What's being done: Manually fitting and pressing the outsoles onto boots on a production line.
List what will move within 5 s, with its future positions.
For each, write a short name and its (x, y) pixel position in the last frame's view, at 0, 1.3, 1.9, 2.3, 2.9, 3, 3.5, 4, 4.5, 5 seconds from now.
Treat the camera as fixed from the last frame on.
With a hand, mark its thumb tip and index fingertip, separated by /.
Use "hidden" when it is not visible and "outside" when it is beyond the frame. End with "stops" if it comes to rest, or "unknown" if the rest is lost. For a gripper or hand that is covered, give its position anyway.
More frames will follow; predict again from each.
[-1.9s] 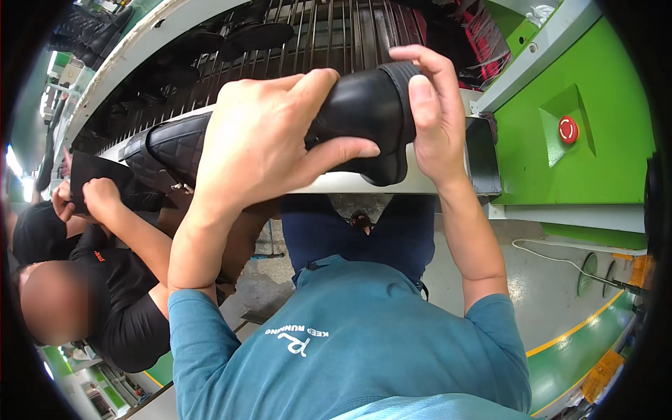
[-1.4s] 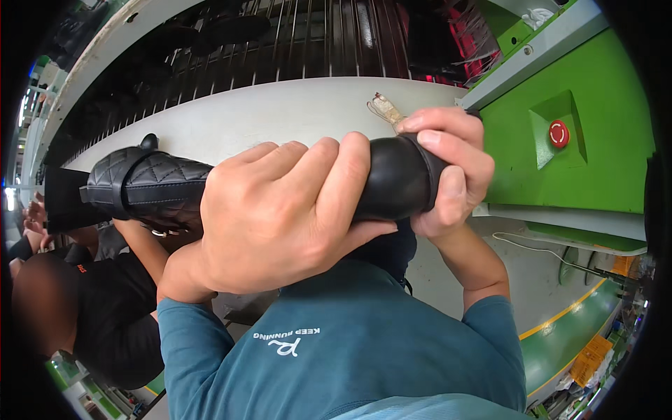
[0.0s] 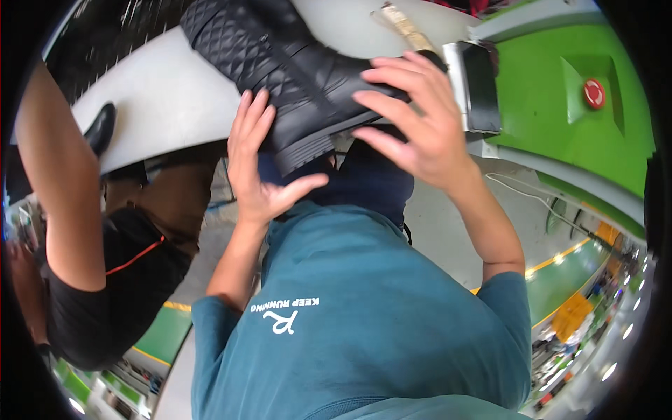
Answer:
black quilted tall boot: (299, 79) (259, 92) (210, 119) (218, 113) (217, 90) (218, 87) (238, 69) outside (105, 113) (119, 115)
left hand: (329, 175)/(273, 105) (328, 143)/(277, 103) (248, 161)/(203, 140) (274, 144)/(238, 112) (272, 147)/(245, 124) (270, 145)/(244, 124) (243, 138)/(243, 132) (215, 183)/(192, 151) (197, 90)/(186, 82) (111, 139)/(112, 118)
right hand: (364, 137)/(359, 100) (393, 114)/(359, 36) (314, 135)/(272, 78) (298, 127)/(285, 107) (296, 134)/(259, 56) (292, 134)/(257, 56) (285, 49)/(307, 10) (217, 116)/(236, 14) (238, 140)/(207, 70) (320, 80)/(321, 60)

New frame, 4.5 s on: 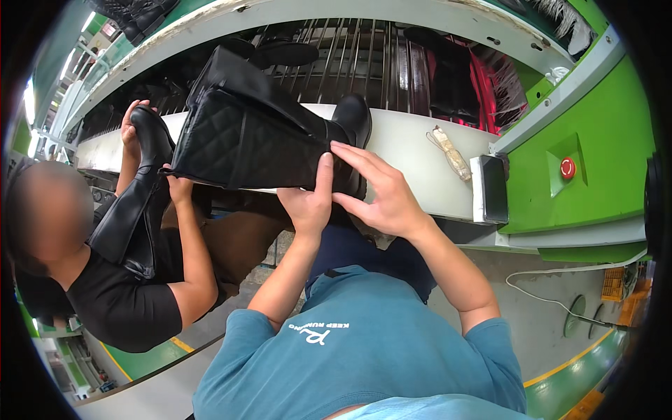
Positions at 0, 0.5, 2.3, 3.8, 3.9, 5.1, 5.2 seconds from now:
black quilted tall boot: (271, 134) (256, 143) hidden outside stops
black quilted tall boot: (454, 82) (454, 82) (384, 78) (421, 200) (423, 204) (404, 157) (404, 157)
left hand: (326, 155)/(319, 147) (243, 155)/(243, 141) outside (385, 70)/(380, 111) (391, 75)/(383, 112) (327, 367)/(409, 344) (305, 354)/(383, 336)
right hand: (340, 196)/(340, 146) (391, 177)/(394, 163) (402, 73)/(413, 77) (405, 139)/(408, 154) (399, 147)/(405, 159) (477, 6)/(485, 17) outside

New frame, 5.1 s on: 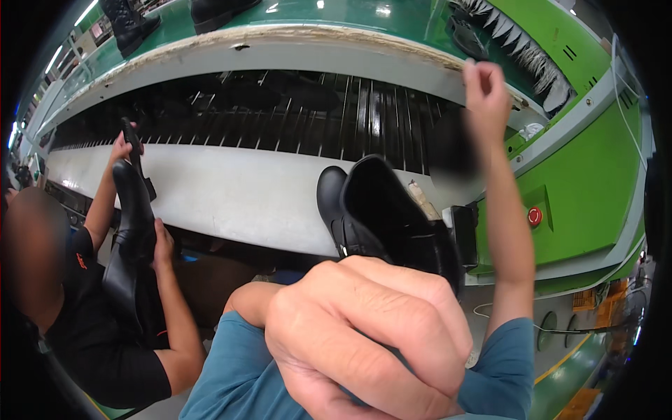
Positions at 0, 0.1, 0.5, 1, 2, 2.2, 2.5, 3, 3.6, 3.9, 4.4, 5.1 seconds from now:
black quilted tall boot: (388, 215) (388, 215) (388, 215) (388, 215) (388, 215) (388, 215) (400, 229) (416, 290) (410, 274) (421, 266) (397, 269) (408, 277)
black rubber outsole: (467, 37) (467, 37) (469, 29) (489, 37) (385, 68) (259, 109) (278, 182) (285, 185) (285, 185) (285, 185) (285, 185) (353, 194)
left hand: (386, 418)/(438, 388) (365, 414)/(418, 387) (318, 400)/(371, 390) (170, 188)/(164, 187) (374, 15)/outside (229, 54)/(221, 42) (265, 161)/(253, 150) (387, 293)/(412, 263) (409, 199)/(398, 150) (418, 194)/(413, 148) (335, 129)/(324, 111) (347, 150)/(348, 133)
right hand: (464, 67)/(469, 76) (470, 39)/(482, 45) (466, 38)/(483, 26) (507, 21)/(531, 12) outside (456, 99)/(416, 63) (385, 195)/(344, 192) (371, 192)/(366, 180) (400, 204)/(391, 179) (404, 210)/(389, 181) (409, 203)/(361, 206) (428, 219)/(368, 225)

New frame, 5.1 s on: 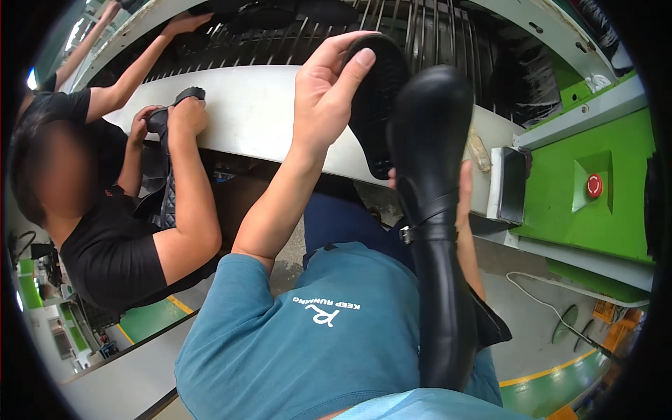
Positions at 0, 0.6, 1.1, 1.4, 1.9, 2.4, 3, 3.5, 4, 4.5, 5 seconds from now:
black quilted tall boot: (436, 220) (411, 235) (409, 236) (407, 236) (409, 237) (409, 244) (408, 253) (412, 264) (429, 265) (425, 263) (427, 252)
black rubber outsole: (375, 105) (390, 77) (388, 80) (387, 81) (389, 85) (388, 90) (393, 102) (376, 127) (410, 168) (404, 171) (397, 162)
left hand: (369, 53)/(372, 35) (415, 126)/(404, 59) (416, 129)/(407, 65) (415, 129)/(407, 67) (414, 133)/(407, 71) (416, 137)/(408, 78) (417, 154)/(411, 99) (388, 197)/(381, 106) (372, 228)/(365, 149) (363, 224)/(364, 165) (361, 216)/(358, 160)
right hand: (473, 156)/(401, 150) (449, 176)/(383, 174) (449, 176)/(383, 173) (448, 177)/(381, 174) (448, 177)/(382, 173) (450, 181)/(384, 176) (450, 192)/(384, 185) (413, 205)/(428, 185) (466, 209)/(473, 192) (466, 206)/(469, 185) (459, 198)/(453, 172)

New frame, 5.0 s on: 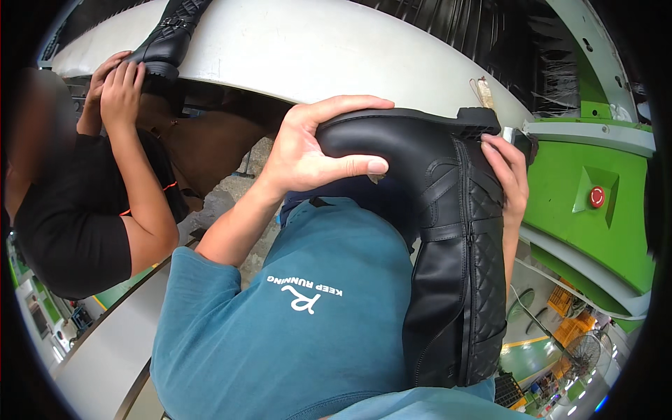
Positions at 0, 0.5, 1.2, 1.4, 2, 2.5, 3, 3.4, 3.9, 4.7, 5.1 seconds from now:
black quilted tall boot: (454, 226) (514, 160) (419, 83) (423, 91) (415, 92) (429, 94) (423, 81) (425, 73) (476, 42) (452, 36) (456, 32)
black rubber outsole: (420, 117) (406, 110) (415, 151) (395, 154) (401, 144) (416, 142) (419, 137) (417, 133) (482, 167) (518, 93) (516, 92)
left hand: (380, 173)/(385, 106) (369, 196)/(354, 93) (376, 167)/(373, 120) (382, 173)/(385, 118) (383, 153)/(383, 115) (416, 152)/(405, 115) (412, 141)/(397, 125) (391, 138)/(383, 118) (480, 137)/(566, 73) (477, 77)/(473, 15) (466, 69)/(474, 16)
right hand: (476, 169)/(480, 143) (501, 137)/(495, 99) (438, 148)/(450, 111) (408, 168)/(411, 140) (405, 151)/(417, 111) (431, 150)/(441, 131) (432, 138)/(441, 105) (440, 74)/(432, 73) (471, 114)/(506, 66) (550, 94)/(512, 50) (542, 86)/(514, 50)

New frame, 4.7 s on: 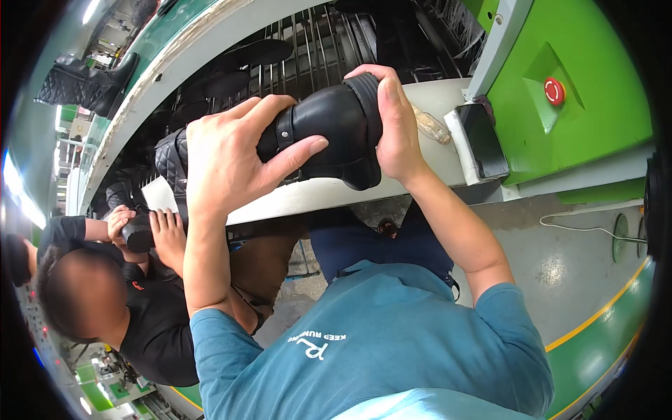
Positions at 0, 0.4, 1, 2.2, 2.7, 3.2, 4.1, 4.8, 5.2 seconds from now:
black quilted tall boot: (284, 136) (285, 130) (286, 139) (305, 179) (305, 170) (308, 163) (316, 172) stops
black rubber outsole: (370, 110) (372, 108) (377, 111) (328, 208) (339, 201) (313, 210) (321, 213) (322, 215) (327, 204)
left hand: (319, 143)/(287, 105) (313, 143)/(293, 101) (321, 129)/(300, 101) (330, 219)/(299, 179) (331, 220)/(300, 177) (337, 216)/(271, 183) (328, 213)/(303, 188) (330, 214)/(303, 188) (329, 208)/(303, 186)
right hand: (390, 79)/(352, 76) (384, 78)/(351, 77) (371, 99)/(362, 85) (338, 204)/(328, 157) (374, 192)/(336, 130) (338, 214)/(287, 158) (345, 206)/(333, 195) (346, 209)/(336, 199) (342, 204)/(331, 172)

